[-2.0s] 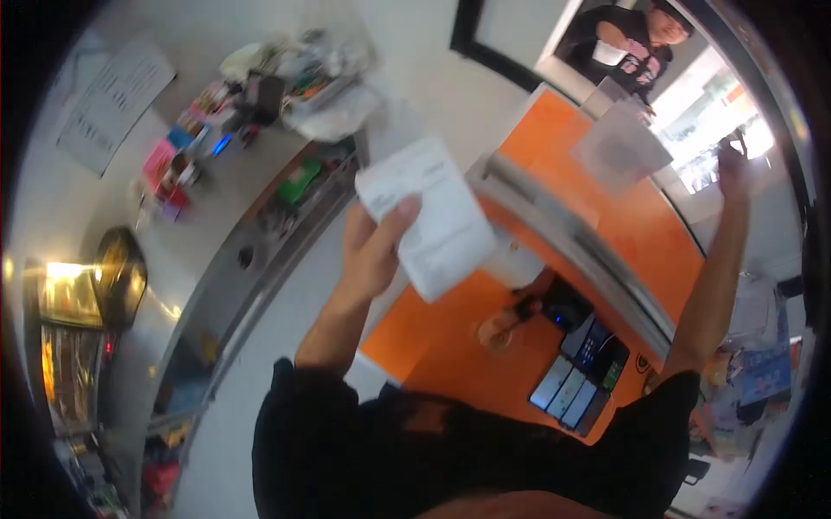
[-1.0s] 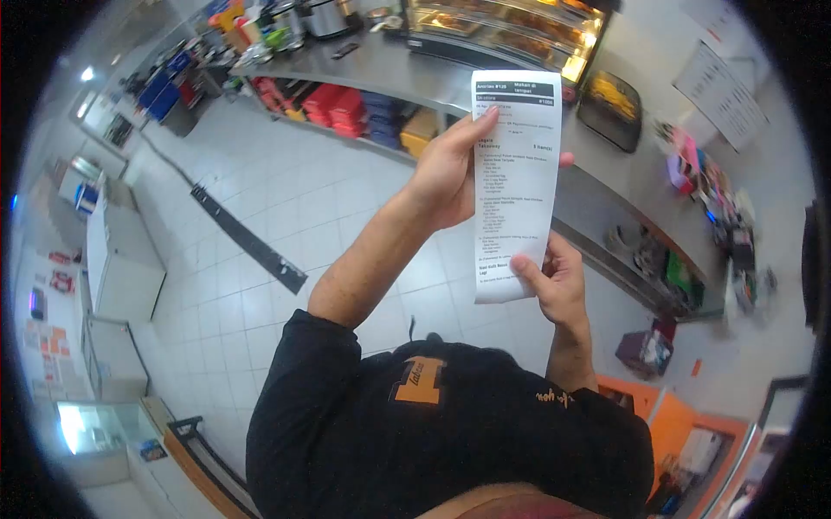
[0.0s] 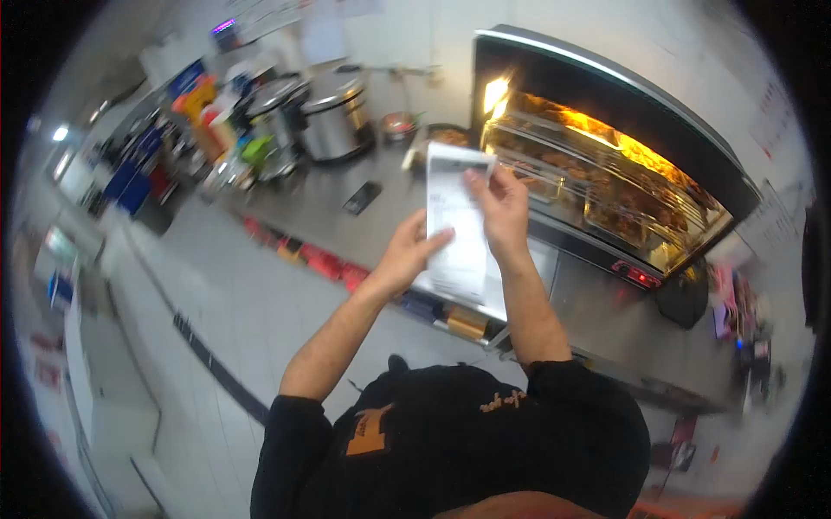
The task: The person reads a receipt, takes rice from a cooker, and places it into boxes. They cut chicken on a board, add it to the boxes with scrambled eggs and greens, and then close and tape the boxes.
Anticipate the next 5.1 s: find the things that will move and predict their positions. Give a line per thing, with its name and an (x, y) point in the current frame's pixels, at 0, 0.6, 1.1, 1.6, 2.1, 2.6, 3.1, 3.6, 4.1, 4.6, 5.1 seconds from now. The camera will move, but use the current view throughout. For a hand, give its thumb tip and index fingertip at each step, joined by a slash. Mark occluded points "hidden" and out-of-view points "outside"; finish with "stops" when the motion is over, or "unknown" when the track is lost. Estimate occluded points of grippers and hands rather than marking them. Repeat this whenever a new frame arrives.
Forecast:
white paper receipt: (458, 221) (509, 82) (514, 77) stops
blue and white takeaway box: hidden hidden hidden hidden (198, 98) (248, 88) (219, 76) (200, 123) (200, 209) (294, 201) (394, 243)
left hand: (453, 239)/(457, 220) (453, 128)/(431, 108) (346, 279)/(351, 281) (219, 309)/(220, 316) (186, 258)/(189, 261) (201, 190)/(205, 192) (206, 146)/(210, 146) (183, 144)/(196, 114) (189, 212)/(196, 179) (256, 192)/(284, 151) (371, 248)/(386, 217)
right hand: (477, 179)/(473, 171) (522, 62)/(530, 66) (419, 130)/(419, 131) (270, 275)/(277, 286) (198, 157)/(201, 152) (246, 85)/(249, 84) (229, 66)/(232, 64) (204, 130)/(209, 132) (178, 204)/(189, 214) (288, 224)/(296, 238) (422, 252)/(435, 249)

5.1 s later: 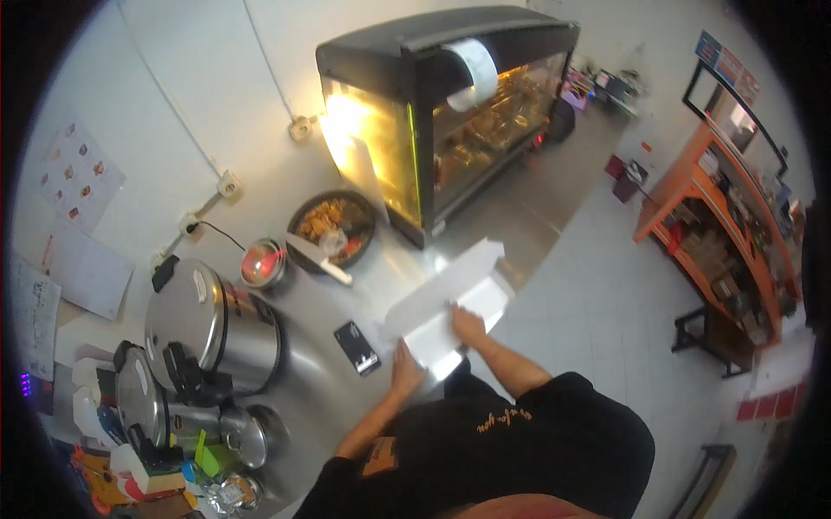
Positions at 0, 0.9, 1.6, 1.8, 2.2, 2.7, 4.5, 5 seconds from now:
blue and white takeaway box: (426, 335) (459, 257) (458, 249) stops
blue and white takeaway box: (483, 296) (497, 216) stops
steel rice cooker lid: (184, 322) (184, 322) (152, 283) (149, 278) (144, 270) (187, 329) stops
left hand: (427, 361)/(398, 330) (173, 429)/(151, 429) (103, 330)/(77, 298) unknown
right hand: (455, 309)/(455, 296) (463, 269)/(474, 257) (226, 337)/(223, 329) unknown

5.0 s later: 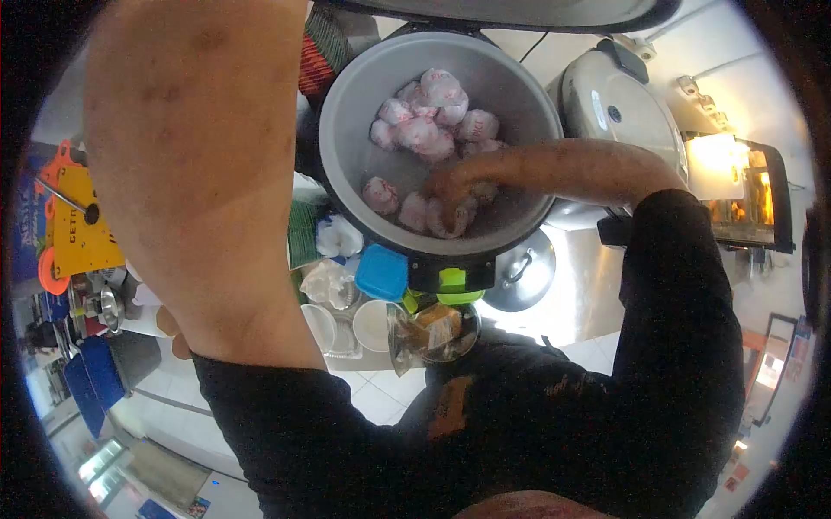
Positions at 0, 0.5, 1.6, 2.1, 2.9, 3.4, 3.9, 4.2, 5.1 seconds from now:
blue and white takeaway box: (695, 253) (695, 253) (695, 253) (695, 253) (697, 265) (700, 255) (714, 252) stops
blue and white takeaway box: (709, 252) (709, 252) (709, 252) (709, 252) (719, 267) (724, 251) (732, 250) stops
paper-wrapped rice ball: hidden hidden (698, 275) (696, 252) (721, 262) stops
paper-wrapped rice ball: hidden hidden (719, 321) (698, 249) hidden hidden hidden hidden (729, 252)

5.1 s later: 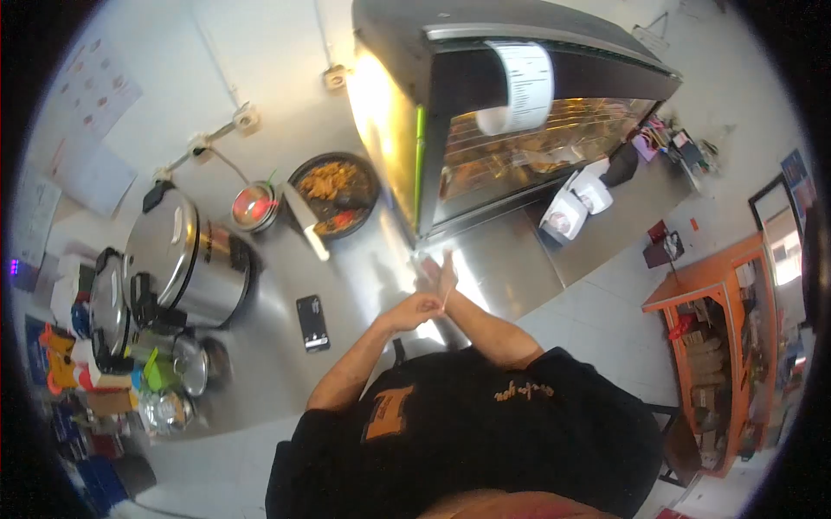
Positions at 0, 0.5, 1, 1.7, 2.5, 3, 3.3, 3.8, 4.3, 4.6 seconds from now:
white cutting board: (374, 136) (374, 136) (360, 128) (353, 298) (384, 329) (437, 311) (460, 291) (457, 301) stops
sliding glass warmer door: (500, 166) (500, 166) (500, 166) (475, 142) (588, 139) stops
fried chicken piece: hidden hidden hidden hidden hidden hidden hidden (528, 92) (472, 285) (459, 308)
left hand: (443, 313)/(443, 313) (354, 143)/(354, 151) (354, 118)/(351, 122) (284, 311)/(290, 322) (344, 388)/(327, 390) (381, 358)/(365, 359) (402, 334)/(388, 339) (407, 362)/(393, 361) (397, 376)/(386, 378) (387, 383)/(376, 386)
right hand: (436, 250)/(428, 255) (499, 272)/(490, 285) (499, 272)/(496, 280) (460, 178)/(461, 173) (566, 139)/(570, 144) (495, 67)/(496, 71) (491, 62)/(491, 66) (528, 78)/(516, 83) (471, 289)/(467, 280) (470, 321)/(457, 304)

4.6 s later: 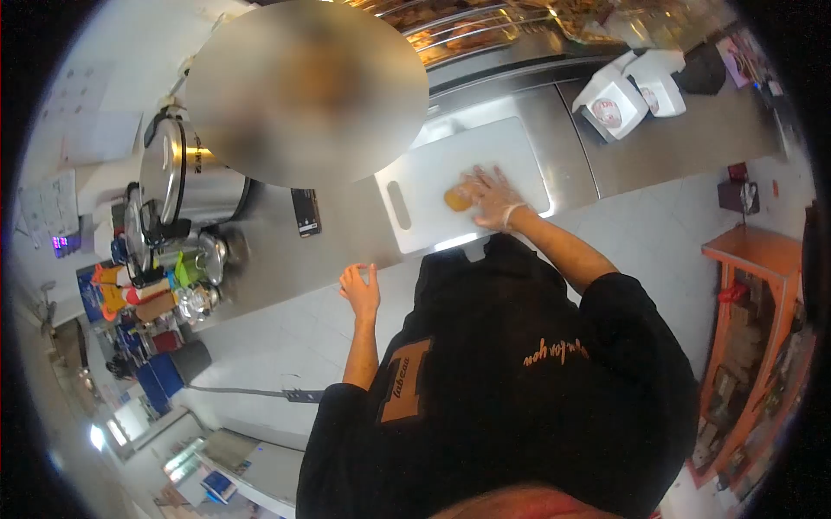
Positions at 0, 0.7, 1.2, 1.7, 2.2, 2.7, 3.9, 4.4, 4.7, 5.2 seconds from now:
white-handled knife: (300, 103) (298, 104) (432, 190) (455, 206) (463, 194) (466, 181) (496, 144) (533, 137) stops
fried chicken piece: (460, 197) (461, 189) (461, 189) (461, 189) (461, 189) (461, 189) (461, 189) (451, 188) (516, 160) (622, 101)
left hand: (375, 268)/(366, 269) (344, 309)/(337, 309) (376, 199)/(371, 197) (470, 167)/(466, 165) (477, 153)/(475, 153) (486, 146)/(484, 149) (442, 156)/(440, 155) (365, 229)/(373, 233) (376, 222)/(386, 226) (386, 227)/(397, 233)
right hand: (474, 214)/(464, 192) (316, 120)/(327, 117) (469, 215)/(480, 209) (482, 228)/(482, 218) (486, 220)/(488, 207) (493, 213)/(495, 206) (527, 173)/(535, 162) (442, 199)/(438, 187) (509, 159)/(511, 155) (624, 101)/(625, 103)

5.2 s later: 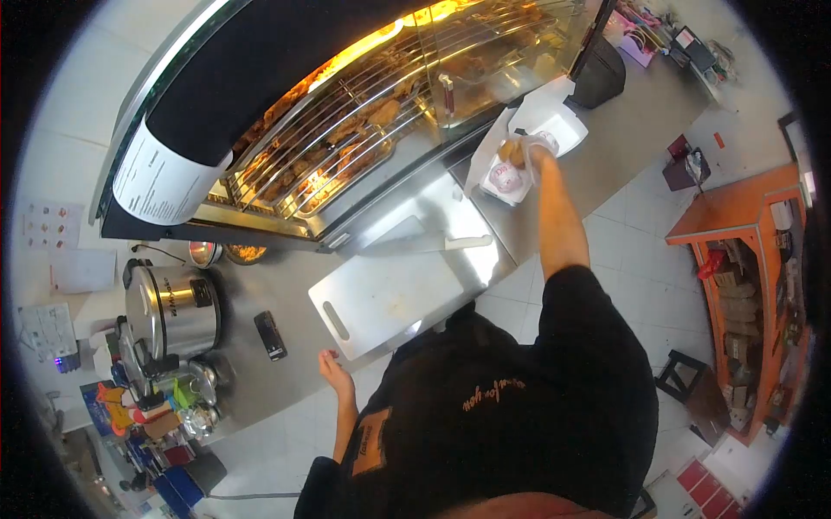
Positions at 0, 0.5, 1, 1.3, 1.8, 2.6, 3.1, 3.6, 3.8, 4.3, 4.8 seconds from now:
white-handled knife: (428, 244) (428, 244) (428, 244) (428, 244) (428, 244) (423, 250) (401, 303) (400, 314) (407, 301) (418, 283) (413, 291)
fried chicken piece: hidden hidden hidden hidden (363, 68) (387, 302) stops
left hand: (324, 352)/(336, 354) (306, 364)/(296, 375) (322, 409)/(313, 416) (328, 405)/(320, 412) (341, 398)/(335, 403) (337, 355)/(334, 356) (365, 275)/(363, 272) (373, 273)/(374, 272) (381, 264)/(381, 265) (389, 244)/(390, 244) (385, 254)/(383, 251)
right hand: (515, 152)/(519, 152) (513, 134)/(513, 126) (339, 49)/(337, 41) (323, 5)/outside (357, 10)/outside (436, 257)/(434, 239) (419, 313)/(423, 309) (417, 321)/(424, 317) (431, 315)/(432, 308) (439, 296)/(443, 289) (427, 295)/(433, 294)

